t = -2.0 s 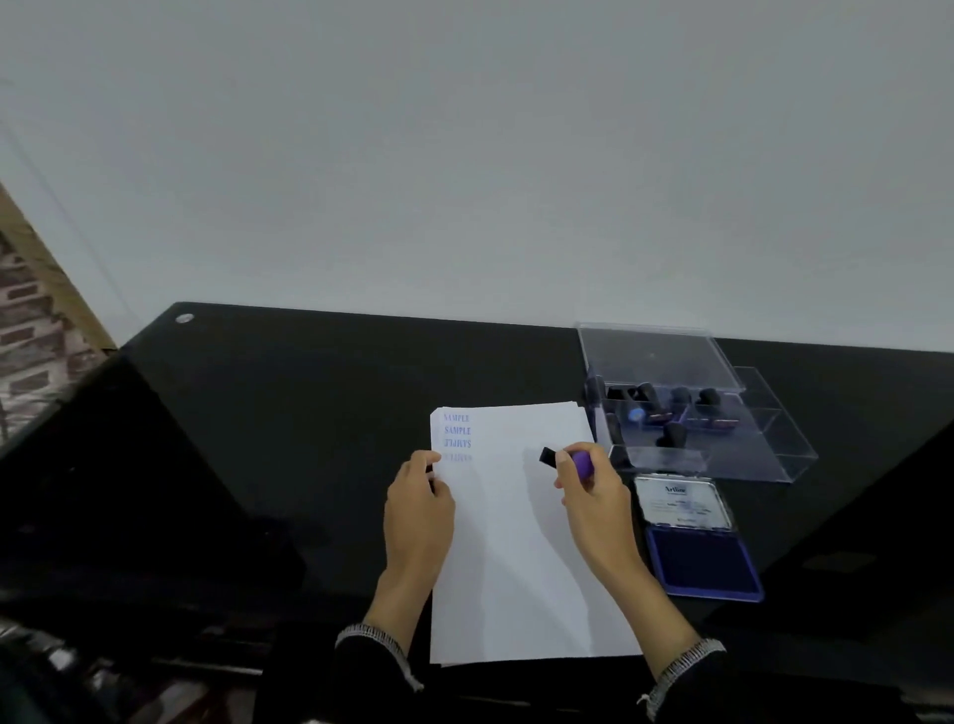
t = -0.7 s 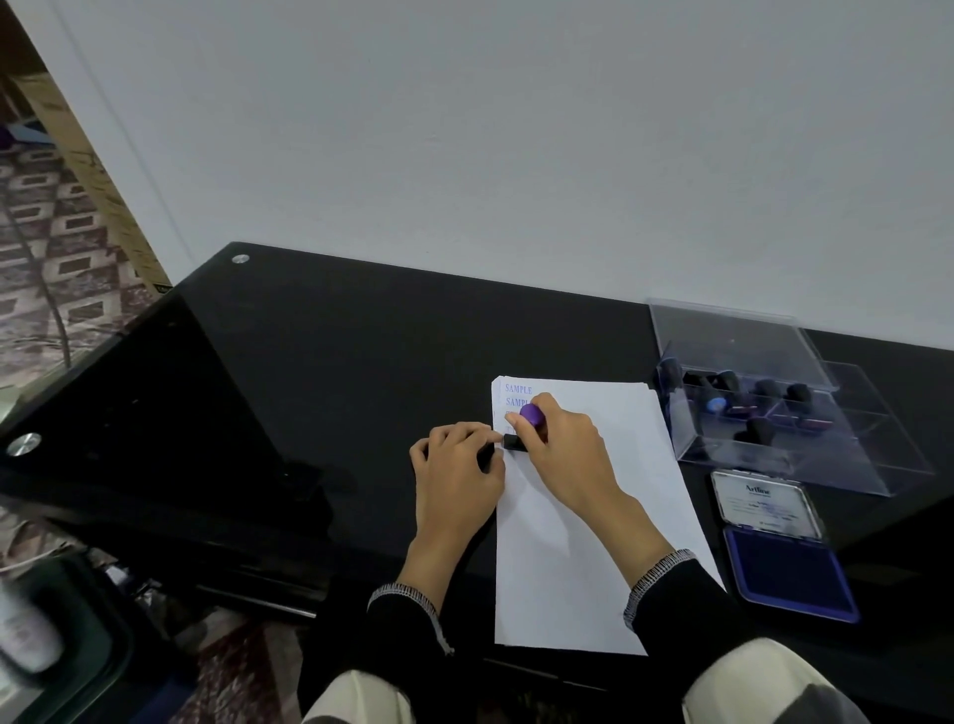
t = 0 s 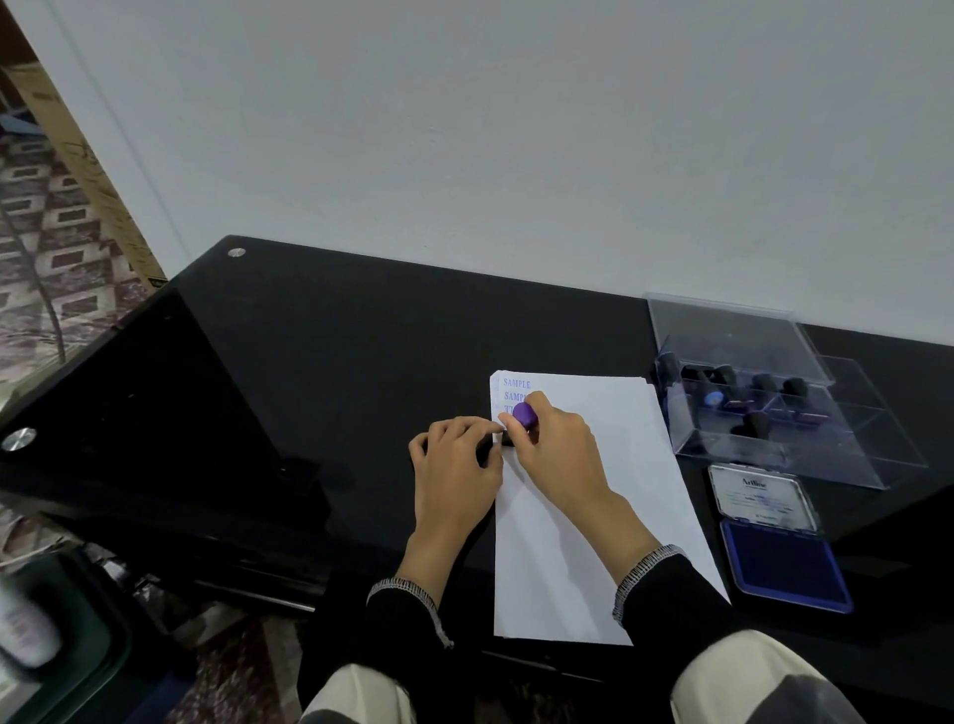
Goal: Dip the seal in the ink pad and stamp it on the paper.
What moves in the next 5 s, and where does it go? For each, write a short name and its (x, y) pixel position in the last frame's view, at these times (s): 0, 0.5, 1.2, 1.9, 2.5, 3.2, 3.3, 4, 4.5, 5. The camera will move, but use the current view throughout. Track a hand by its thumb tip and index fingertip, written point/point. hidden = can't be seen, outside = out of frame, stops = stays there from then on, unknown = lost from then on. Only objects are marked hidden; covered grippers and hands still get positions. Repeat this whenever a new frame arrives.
black stamp with purple knob: (519, 424) (518, 422) (519, 425) (519, 423) (519, 423) (519, 424) (519, 427) (518, 422) (583, 408) (597, 417)
right hand: (504, 415)/(523, 409) (502, 415)/(518, 405) (503, 422)/(517, 406) (503, 416)/(516, 404) (503, 416)/(516, 401) (505, 416)/(518, 409) (504, 424)/(519, 415) (504, 416)/(518, 401) (602, 390)/(585, 408) (617, 406)/(605, 414)

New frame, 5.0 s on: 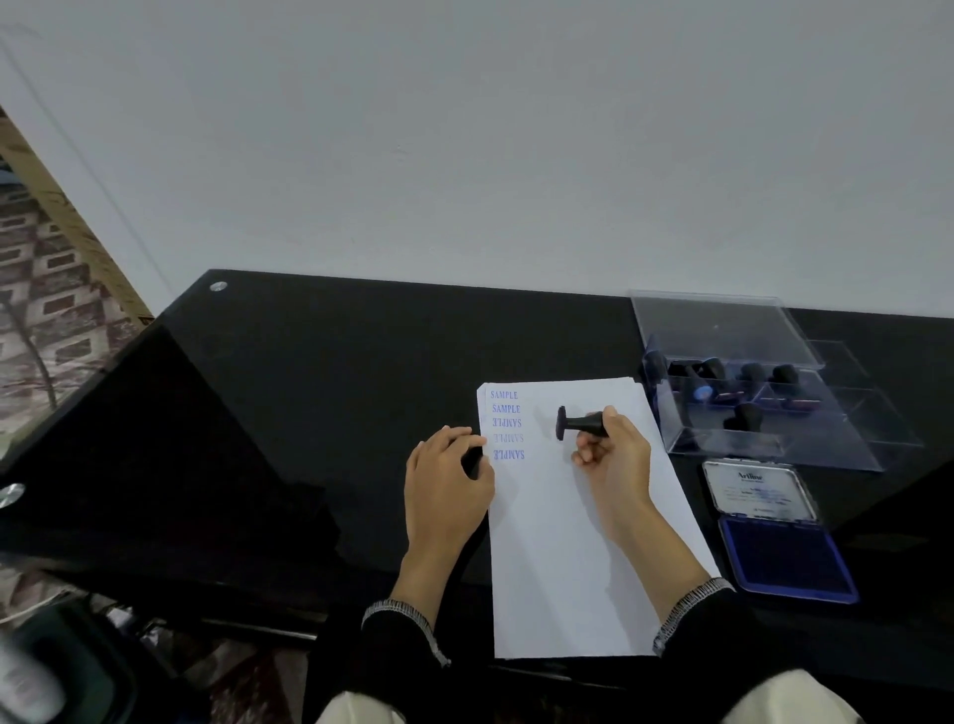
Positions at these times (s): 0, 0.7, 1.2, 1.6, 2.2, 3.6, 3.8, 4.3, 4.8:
black stamp with purple knob: (584, 424) (842, 422) (805, 397) (743, 403) hidden (744, 432) stops
black stamp with purple knob: hidden hidden hidden hidden hidden (846, 442) (867, 501) (839, 495) (807, 511)
left hand: (482, 455)/(481, 438) (644, 452)/(640, 430) (652, 465)/(642, 438) (651, 465)/(639, 440) (648, 467)/(642, 442) (736, 508)/(724, 483) (774, 590)/(723, 483) (778, 586)/(721, 480) (765, 589)/(724, 501)
right hand: (604, 411)/(591, 421) (822, 407)/(833, 407) (786, 388)/(801, 382) (723, 406)/(735, 395) (721, 426)/(719, 414) (824, 445)/(842, 450) (848, 497)/(859, 507) (826, 495)/(837, 504) (787, 506)/(800, 509)

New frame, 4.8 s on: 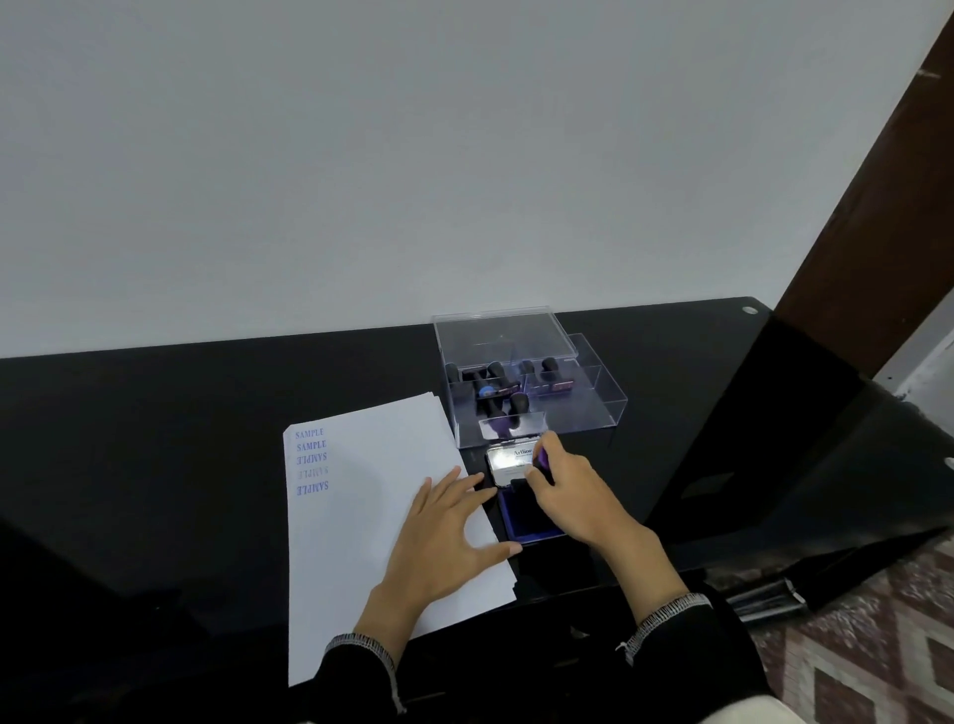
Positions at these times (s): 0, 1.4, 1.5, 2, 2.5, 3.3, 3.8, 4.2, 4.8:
black stamp with purple knob: (541, 467) (523, 476) (523, 475) (525, 481) (527, 485) (522, 472) (528, 483) (526, 478) (522, 473)
left hand: (520, 539)/(497, 478) (518, 536)/(495, 478) (518, 536)/(495, 478) (518, 537)/(496, 479) (517, 536)/(497, 477) (487, 506)/(485, 486) (487, 506)/(488, 486) (513, 536)/(500, 478) (514, 535)/(499, 479)
right hand: (528, 468)/(537, 467) (513, 467)/(521, 475) (513, 469)/(522, 478) (515, 475)/(525, 482) (518, 478)/(524, 485) (517, 461)/(523, 476) stops

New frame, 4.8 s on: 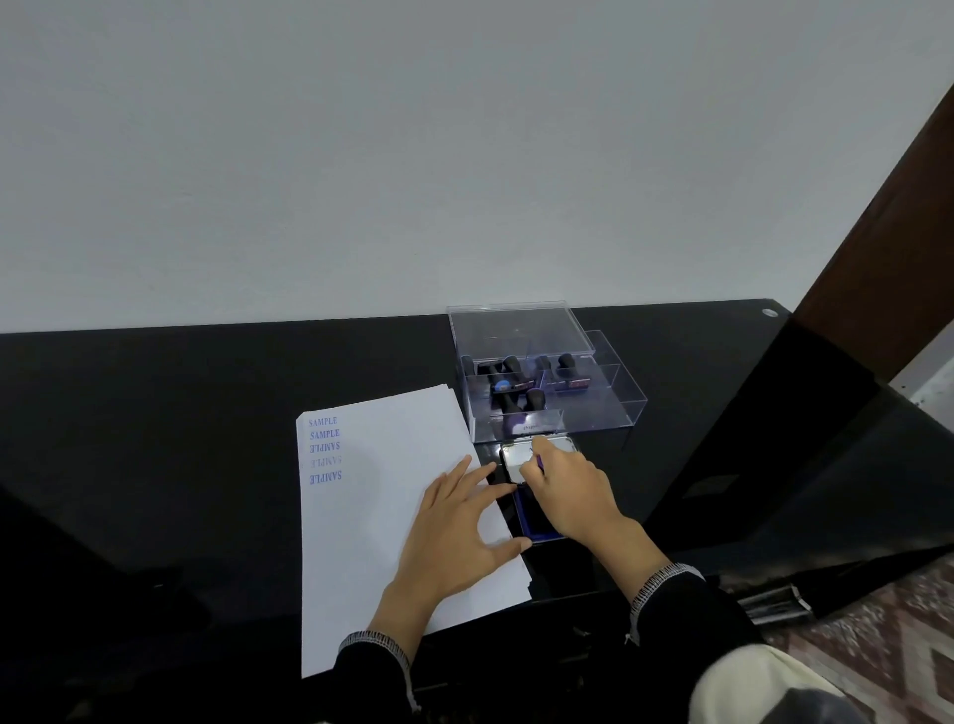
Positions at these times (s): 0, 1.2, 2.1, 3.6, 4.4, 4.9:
black stamp with purple knob: (540, 470) (543, 477) (553, 459) (334, 460) (323, 472) (320, 475)
left hand: (531, 533)/(515, 476) (531, 532)/(516, 476) (493, 490)/(497, 468) (299, 486)/(297, 471) stops
right hand: (535, 460)/(541, 473) (537, 464)/(543, 476) (563, 434)/(564, 454) (313, 447)/(327, 443) (301, 463)/(321, 448) (299, 467)/(320, 452)

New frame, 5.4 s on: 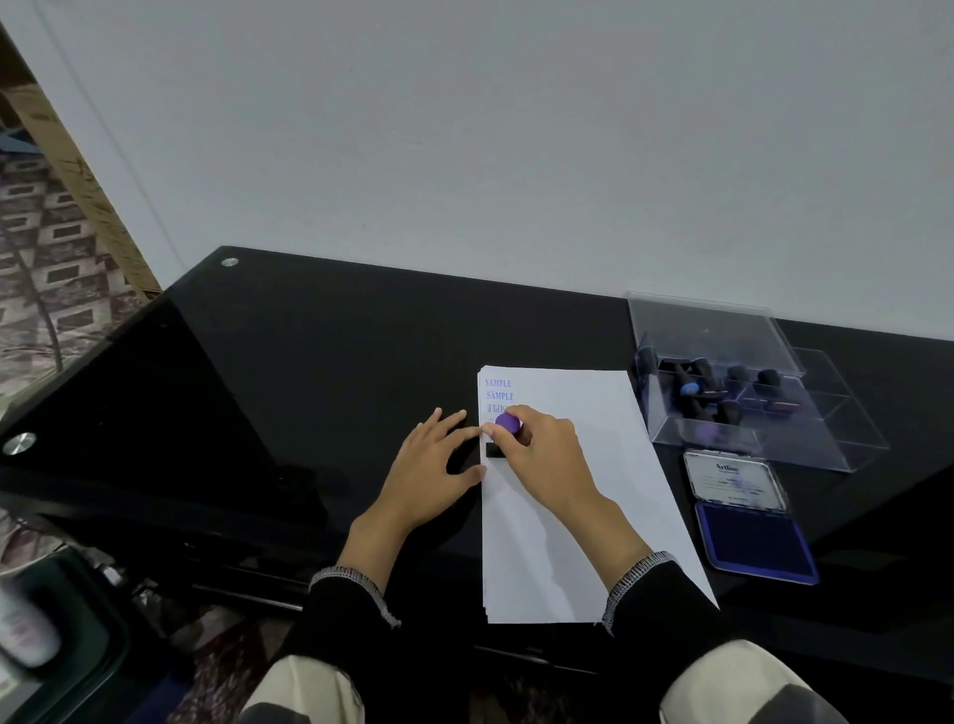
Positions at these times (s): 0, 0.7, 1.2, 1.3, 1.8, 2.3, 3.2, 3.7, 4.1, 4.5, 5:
black stamp with purple knob: (504, 436) (503, 429) (503, 428) (503, 428) (568, 418) (585, 424) (833, 512) (804, 507) (800, 507) (786, 508) (785, 505)
left hand: (483, 457)/(480, 420) (490, 477)/(481, 421) (487, 473)/(481, 421) (486, 473)/(480, 420) (487, 477)/(481, 424) (488, 477)/(481, 424) (722, 536)/(703, 489) (734, 563)/(709, 488) stops
right hand: (488, 422)/(502, 416) (488, 410)/(502, 403) (489, 409)/(503, 404) (489, 410)/(503, 402) (590, 395)/(573, 414) (603, 410)/(583, 422) (848, 495)/(838, 505) (791, 485)/(788, 498) (787, 484)/(786, 491) (773, 491)/(776, 493) (774, 487)/(779, 494)

